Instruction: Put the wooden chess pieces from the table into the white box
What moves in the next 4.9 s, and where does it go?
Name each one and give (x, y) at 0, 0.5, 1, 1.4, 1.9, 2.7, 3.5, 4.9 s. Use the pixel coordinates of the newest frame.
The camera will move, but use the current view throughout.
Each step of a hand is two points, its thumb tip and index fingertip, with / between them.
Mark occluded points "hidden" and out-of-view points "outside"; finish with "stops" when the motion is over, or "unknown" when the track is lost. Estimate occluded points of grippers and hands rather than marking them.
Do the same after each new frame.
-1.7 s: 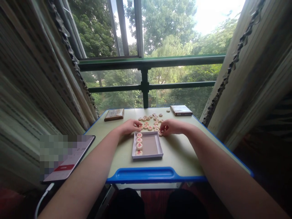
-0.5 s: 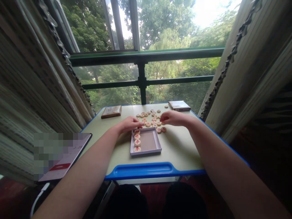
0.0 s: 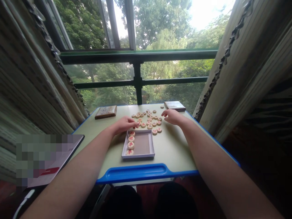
left hand: (141, 123)/(138, 127) (140, 121)/(137, 126) (141, 124)/(138, 128) (140, 114)/(143, 122) (135, 109)/(139, 120) (136, 111)/(139, 122) (136, 110)/(140, 115) (140, 114)/(140, 121)
right hand: (167, 118)/(162, 116) (159, 124)/(158, 122) (157, 124)/(155, 121) (155, 132)/(156, 129) (149, 121)/(148, 122) (145, 125)/(146, 125) (156, 130)/(154, 129) (146, 122)/(147, 121)

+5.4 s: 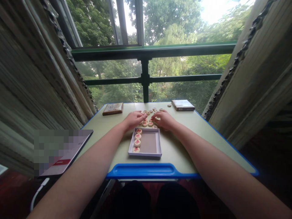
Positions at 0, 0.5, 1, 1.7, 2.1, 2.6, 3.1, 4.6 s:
round wooden chess piece with red character: hidden hidden hidden (156, 119) (155, 118) (147, 126) (141, 144) (137, 147)
left hand: (148, 115)/(147, 120) (148, 117)/(147, 120) (145, 121)/(144, 124) (146, 128)/(140, 132) (148, 128)/(141, 131) (146, 126)/(141, 129) stops
right hand: (153, 120)/(152, 119) (153, 121)/(149, 116) (151, 122)/(149, 120) (155, 120)/(153, 117) (155, 119)/(152, 116) (147, 129)/(146, 125) (141, 149)/(141, 142) (138, 149)/(137, 147)

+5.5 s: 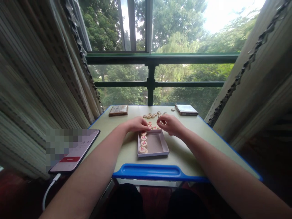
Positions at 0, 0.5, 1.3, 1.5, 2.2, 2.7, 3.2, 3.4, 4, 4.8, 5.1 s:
round wooden chess piece with red character: hidden (161, 122) (153, 132) (152, 136) (152, 135) stops
left hand: (151, 130)/(147, 132) (150, 121)/(149, 122) (147, 125)/(144, 127) (144, 126)/(143, 126) (146, 126)/(147, 126) (145, 129)/(147, 130) (146, 127)/(145, 128) (145, 130)/(146, 127) (143, 135)/(148, 125) (146, 128)/(147, 126) (141, 119)/(145, 119)
right hand: (159, 123)/(157, 125) (159, 121)/(160, 121) (153, 134)/(153, 131) (151, 139)/(153, 138) (152, 136)/(156, 135) (152, 135)/(153, 135) (156, 135)/(155, 137) (151, 142)/(146, 143) (148, 141)/(144, 140) (148, 140)/(146, 140) (159, 121)/(156, 121)

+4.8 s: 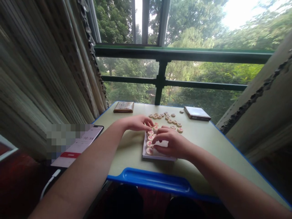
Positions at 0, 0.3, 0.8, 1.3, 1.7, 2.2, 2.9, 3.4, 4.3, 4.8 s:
round wooden chess piece with red character: hidden hidden hidden hidden hidden (174, 131) (174, 131) (179, 140) (159, 135) (158, 135)
left hand: (153, 131)/(155, 128) (148, 120)/(151, 120) (147, 122)/(153, 122) (148, 123)/(153, 123) (148, 124)/(154, 122) (154, 125)/(154, 125) (151, 123)/(153, 122) (147, 124)/(152, 121) (148, 123)/(153, 118) (149, 120)/(153, 119)
right hand: (155, 145)/(153, 145) (167, 124)/(164, 123) (170, 126)/(163, 127) (165, 128)/(160, 127) (163, 127)/(162, 128) (176, 125)/(170, 125) (177, 132)/(173, 132) (180, 142)/(175, 134) (160, 138)/(159, 131) (158, 138)/(157, 135)

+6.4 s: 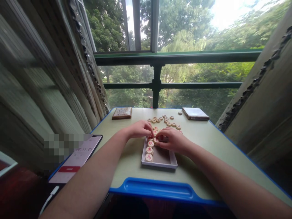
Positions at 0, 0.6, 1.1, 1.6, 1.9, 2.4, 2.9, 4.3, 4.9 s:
left hand: (150, 134)/(154, 137) (144, 127)/(154, 125) (144, 127)/(152, 125) (146, 127)/(151, 127) (146, 127)/(150, 126) (153, 134)/(155, 133) (150, 136)/(154, 137) (145, 129)/(151, 130) (151, 129)/(151, 127)
right hand: (156, 142)/(156, 140) (161, 137)/(160, 135) (157, 142)/(156, 141) (158, 142)/(157, 139) (157, 142)/(156, 139) (159, 141)/(160, 138) (158, 146)/(156, 138) (157, 143)/(156, 138) (157, 143)/(156, 139)

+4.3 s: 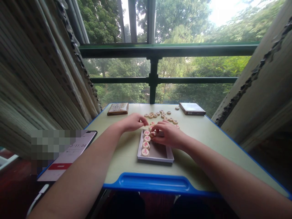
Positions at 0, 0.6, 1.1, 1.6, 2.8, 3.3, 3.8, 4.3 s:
round wooden chess piece with red character: hidden (147, 124) (154, 120) (158, 120) (159, 119) (160, 120) (160, 120) (161, 134)
left hand: (142, 124)/(148, 126) (148, 124)/(148, 122) (153, 122)/(154, 117) (158, 124)/(158, 119) (158, 122)/(159, 118) (157, 123)/(159, 119) (159, 123)/(159, 119) (156, 126)/(157, 125)
right hand: (154, 138)/(152, 133) (153, 138)/(153, 134) (158, 123)/(158, 122) (159, 120)/(159, 121) (162, 122)/(160, 119) (160, 123)/(161, 120) (160, 123)/(161, 121) (162, 137)/(162, 133)

